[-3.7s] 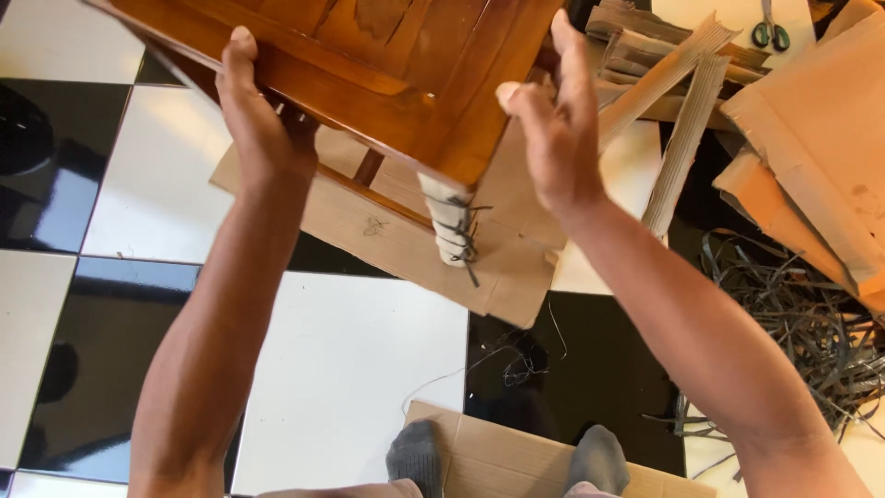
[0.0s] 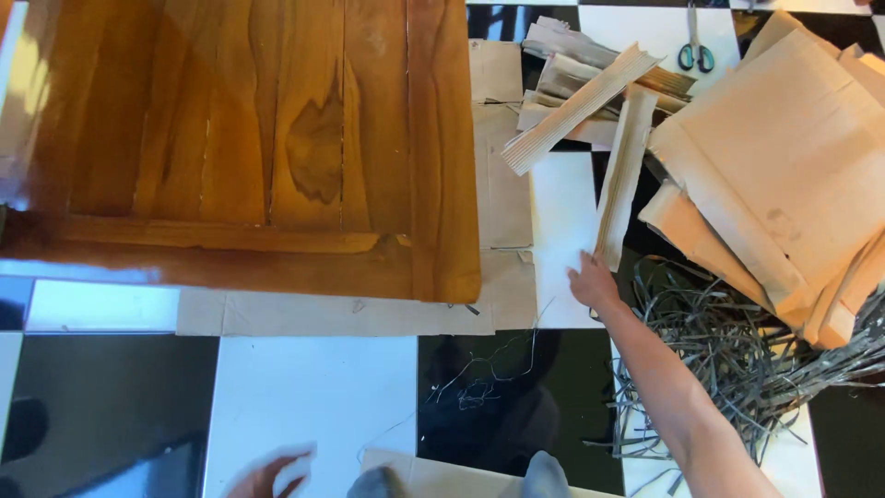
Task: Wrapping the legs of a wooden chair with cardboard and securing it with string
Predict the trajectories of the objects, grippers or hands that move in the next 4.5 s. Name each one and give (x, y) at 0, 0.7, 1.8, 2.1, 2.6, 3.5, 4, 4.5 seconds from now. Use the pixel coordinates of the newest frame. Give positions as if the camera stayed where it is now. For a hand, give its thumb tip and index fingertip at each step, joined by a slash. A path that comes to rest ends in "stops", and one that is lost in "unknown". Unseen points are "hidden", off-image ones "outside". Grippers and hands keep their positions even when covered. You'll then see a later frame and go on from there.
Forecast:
narrow corrugated cardboard strip: (624, 177) (531, 294) (490, 364) (460, 359) (462, 384) (441, 408) (396, 394) (403, 394)
wider corrugated cardboard strip: (629, 177) (539, 302) (507, 397) (537, 383) (538, 403) (539, 355) (457, 450) (457, 450)
left hand: (272, 444)/(298, 435) (445, 377)/(448, 363) (466, 375)/(467, 365) (451, 373)/(458, 362) (428, 390)/(441, 371) (418, 392)/(425, 382) (359, 363)/(361, 357) (365, 391)/(373, 370)
right hand: (568, 268)/(577, 253) (509, 361)/(519, 345) (500, 385)/(508, 373) (524, 382)/(533, 372) (524, 378)/(545, 357) (535, 327)/(541, 304) (472, 360)/(461, 341) (491, 374)/(496, 371)

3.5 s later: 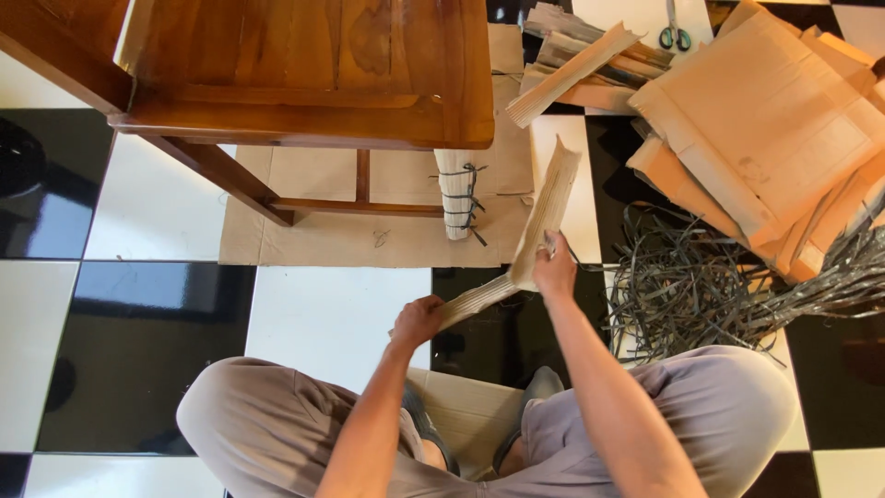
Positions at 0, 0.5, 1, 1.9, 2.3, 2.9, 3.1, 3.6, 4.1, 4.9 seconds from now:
varnished wooden chair: (311, 41) (311, 41) (311, 41) (312, 61) (343, 62) (381, 83) stops
narrow corrugated cardboard strip: (463, 303) (429, 282) (436, 283) (438, 275) (440, 262) (438, 241) (430, 243) (420, 241) (420, 235) (413, 231)
wider corrugated cardboard strip: (545, 217) (494, 195) stops
left hand: (440, 311)/(445, 306) (390, 280)/(391, 279) (398, 297)/(403, 284) (392, 276)/(397, 267) (383, 266)/(391, 258) (386, 261)/(391, 248) (386, 256)/(386, 250) (382, 249)/(380, 248) (379, 245)/(378, 239) (432, 259)/(441, 235)
right hand: (541, 249)/(545, 231) (489, 265)/(478, 251) (503, 287)/(508, 286) (427, 171)/(451, 146) (466, 175)/(479, 154) (519, 184)/(537, 166) (517, 183)/(560, 170) (478, 245)/(467, 228) (475, 243)/(464, 221) (508, 256)/(503, 240)

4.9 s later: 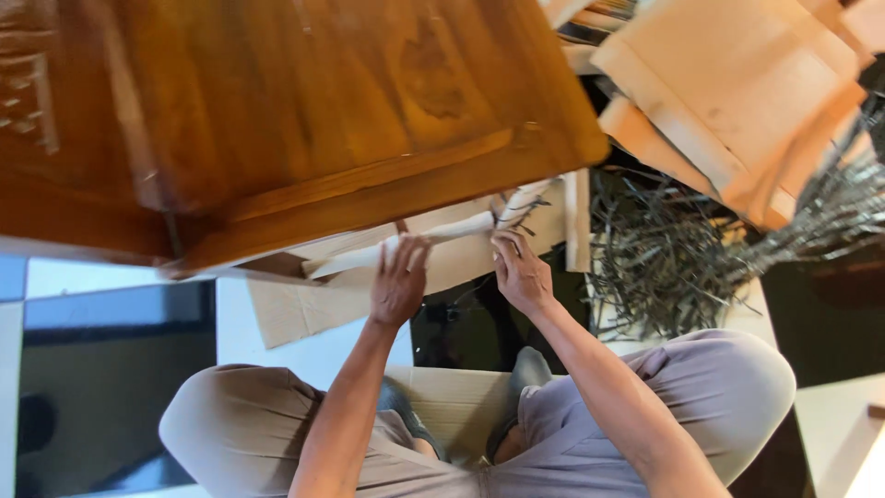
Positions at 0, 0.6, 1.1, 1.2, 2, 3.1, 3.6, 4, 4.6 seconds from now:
piece of black plastic string: hidden (591, 273) (589, 255) (570, 257) (473, 290) (484, 284) (465, 264) (466, 245) (469, 221)
left hand: (421, 267)/(429, 242) (472, 311)/(474, 307) (474, 295)/(481, 291) (483, 283)/(488, 278) (475, 292)/(479, 301) (460, 240)/(465, 223) (461, 240)/(458, 232) (470, 217)/(457, 227) (468, 229)/(461, 223)
right hand: (500, 256)/(493, 240) (595, 267)/(602, 254) (582, 252)/(596, 247) (559, 257)/(573, 248) (472, 270)/(472, 270) (500, 274)/(497, 270) (479, 233)/(476, 232) (476, 236)/(474, 235) (479, 215)/(473, 232)

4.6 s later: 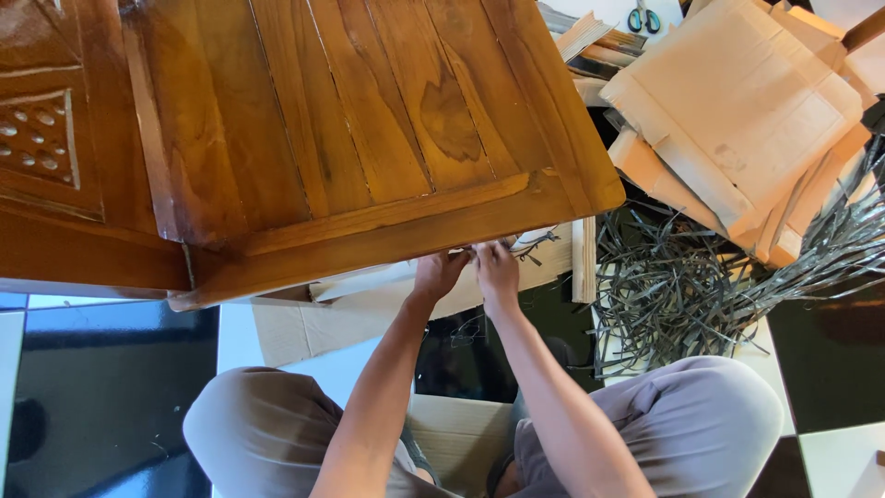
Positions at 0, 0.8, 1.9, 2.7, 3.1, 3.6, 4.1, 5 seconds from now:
piece of black plastic string: (470, 250) (465, 253) (472, 266) (477, 268) (479, 264) (483, 264) stops
left hand: (469, 257)/(462, 251) (468, 265)/(468, 256) (467, 252)/(461, 251) (473, 260)/(477, 251) (473, 250)/(474, 244) (478, 252)/(478, 246) (479, 263)/(481, 256) (479, 266)/(480, 259)
right hand: (481, 244)/(475, 261) (500, 237)/(492, 224) (472, 275)/(472, 275) (482, 281)/(475, 273) (479, 287)/(479, 283) (485, 278)/(483, 277) (479, 278)/(473, 273) (487, 264)/(491, 266)

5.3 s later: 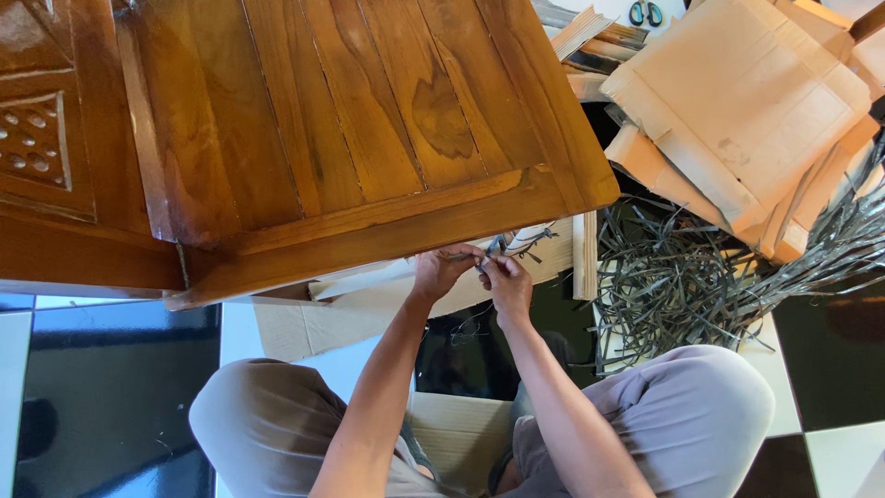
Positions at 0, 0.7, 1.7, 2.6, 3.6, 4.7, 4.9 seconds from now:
left hand: (480, 261)/(482, 252) (475, 261)/(478, 250) (468, 246)/(461, 248) (450, 237)/(444, 244) (463, 248)/(454, 246) (463, 259)/(470, 253) (466, 257)/(468, 251)

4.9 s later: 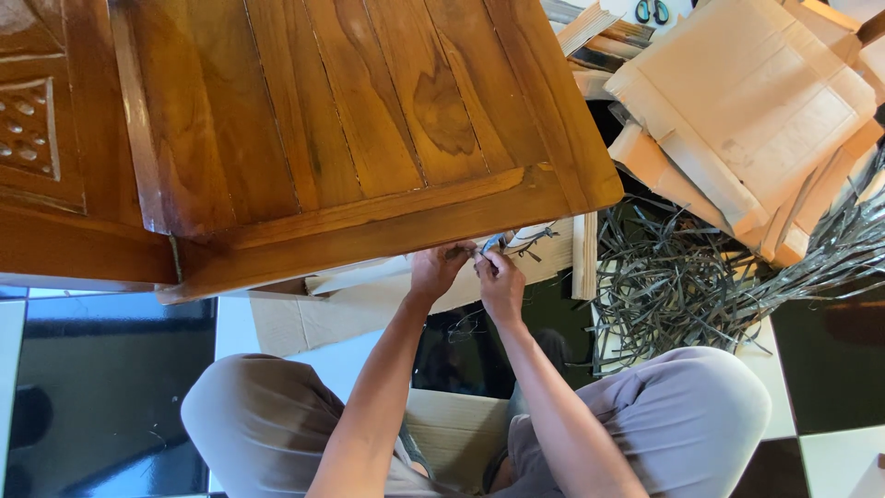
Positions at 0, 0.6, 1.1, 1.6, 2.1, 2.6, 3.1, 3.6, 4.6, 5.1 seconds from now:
left hand: (470, 256)/(472, 249) (471, 256)/(472, 252) (473, 256)/(472, 252) (471, 254)/(475, 249) (470, 254)/(472, 250) (470, 256)/(467, 251) (472, 256)/(475, 249) (470, 251)/(470, 246) (455, 245)/(458, 238) (500, 315)/(506, 313)
right hand: (479, 258)/(478, 258) (484, 254)/(485, 253) (482, 258)/(483, 254) (477, 261)/(480, 251) (479, 259)/(480, 251) (477, 261)/(473, 257) (478, 260)/(477, 253) (480, 264)/(481, 261) (487, 293)/(488, 290) (548, 305)/(551, 301)

